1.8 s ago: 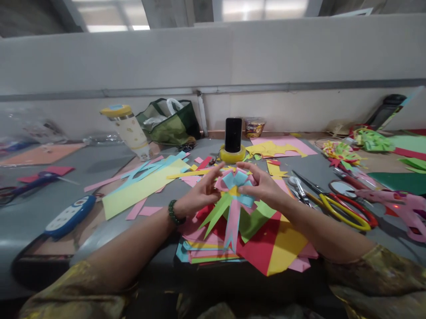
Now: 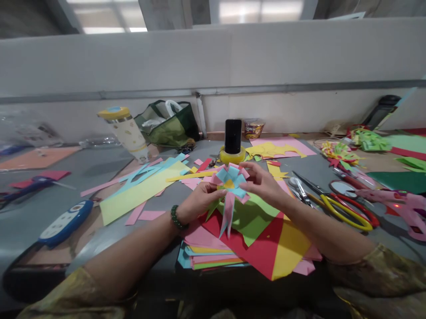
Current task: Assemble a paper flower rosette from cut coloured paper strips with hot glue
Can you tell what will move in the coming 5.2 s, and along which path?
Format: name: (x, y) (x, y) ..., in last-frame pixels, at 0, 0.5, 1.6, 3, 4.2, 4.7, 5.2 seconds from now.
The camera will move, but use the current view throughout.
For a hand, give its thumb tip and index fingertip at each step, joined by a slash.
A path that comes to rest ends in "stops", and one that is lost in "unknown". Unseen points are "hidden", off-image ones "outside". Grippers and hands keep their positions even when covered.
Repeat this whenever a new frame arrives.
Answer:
pink and blue paper rosette with tails: (230, 183) (235, 190) (228, 191) (227, 187) (235, 200) stops
left hand: (235, 193)/(231, 197) (238, 198)/(229, 200) (231, 193)/(220, 194) (232, 189)/(216, 193) (205, 165)/(200, 179) (229, 221)/(238, 215) (242, 250)/(240, 235)
right hand: (238, 184)/(238, 167) (242, 192)/(233, 172) (238, 191)/(234, 171) (241, 177)/(238, 166) (284, 140)/(278, 149) (332, 147)/(326, 154) (357, 207)/(360, 204)

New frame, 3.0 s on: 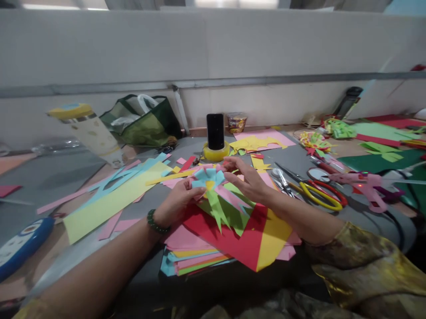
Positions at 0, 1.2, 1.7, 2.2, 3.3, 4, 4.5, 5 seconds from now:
pink and blue paper rosette with tails: (210, 185) (220, 197) stops
pink hot glue gun: (364, 183) (364, 183) (364, 183) (364, 183) (364, 183) (353, 181) (340, 177) (234, 189)
left hand: (214, 188)/(199, 193) (183, 164)/(180, 179) (212, 220)/(222, 212) (227, 247)/(226, 232) (227, 241)/(223, 233) (228, 240)/(222, 233) (227, 244)/(220, 228) (227, 243)/(224, 228)
right hand: (223, 174)/(220, 163) (263, 133)/(258, 143) (305, 137)/(300, 145) (329, 194)/(332, 189) (353, 188)/(352, 194) unknown

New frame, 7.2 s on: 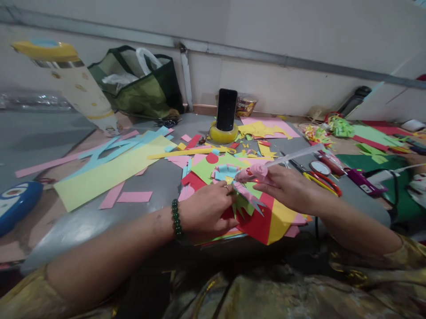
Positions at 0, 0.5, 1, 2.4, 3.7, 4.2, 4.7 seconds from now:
pink hot glue gun: (255, 172) (255, 175) (259, 170) (374, 149) (360, 178) stops
right hand: (253, 184)/(258, 187) (250, 183)/(255, 185) (252, 184)/(258, 186) (352, 155)/(365, 176) (347, 185)/(351, 194) (286, 144)/(282, 149) unknown

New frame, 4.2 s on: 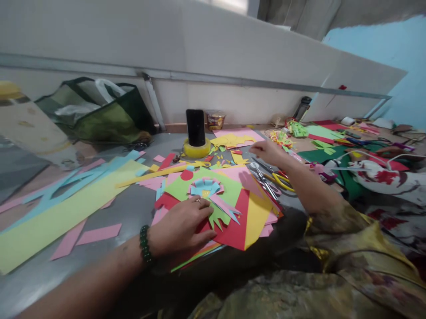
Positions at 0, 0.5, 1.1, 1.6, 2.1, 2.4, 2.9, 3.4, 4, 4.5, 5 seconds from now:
small red paper piece: (236, 152) (228, 156) (210, 166) (197, 179) (211, 179) (212, 185) (212, 189) (211, 190) (211, 188) stops
left hand: (214, 231)/(210, 222) (214, 231)/(209, 223) (202, 186)/(202, 187) (199, 183)/(189, 185) (198, 206)/(203, 209) (201, 215)/(206, 221) (201, 214)/(204, 219) stops

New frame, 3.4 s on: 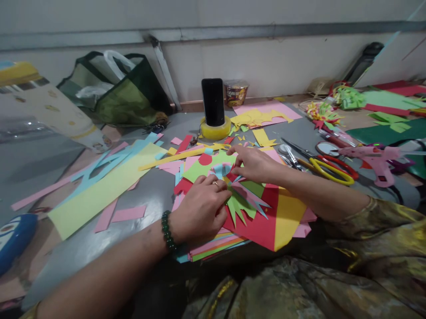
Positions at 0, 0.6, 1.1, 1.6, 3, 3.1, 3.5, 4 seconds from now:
left hand: (223, 205)/(228, 203) (224, 205)/(227, 205) (224, 206)/(227, 204) (224, 206)/(227, 205) (224, 207)/(225, 207) (224, 207)/(225, 207) (223, 207)/(226, 208) (211, 175)/(214, 173)
right hand: (235, 171)/(225, 155) (232, 166)/(230, 144) (229, 172)/(223, 142) (230, 169)/(220, 147) (237, 179)/(223, 169) (240, 177)/(222, 168) (239, 176)/(220, 169) (239, 144)/(236, 139)

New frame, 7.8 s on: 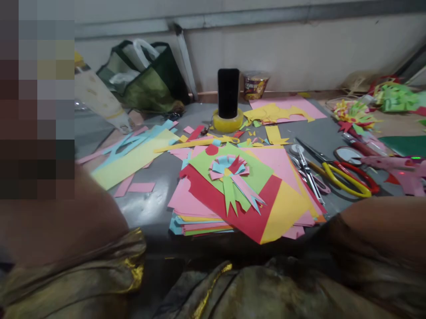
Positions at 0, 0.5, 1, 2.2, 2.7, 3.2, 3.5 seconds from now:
small yellow paper piece: (183, 139) (179, 131) (173, 118) (225, 165) (222, 156) (220, 155) (223, 160)
yellow-handled scissors: (333, 171) (333, 171) hidden (330, 171) (402, 182) (324, 214) (295, 214)

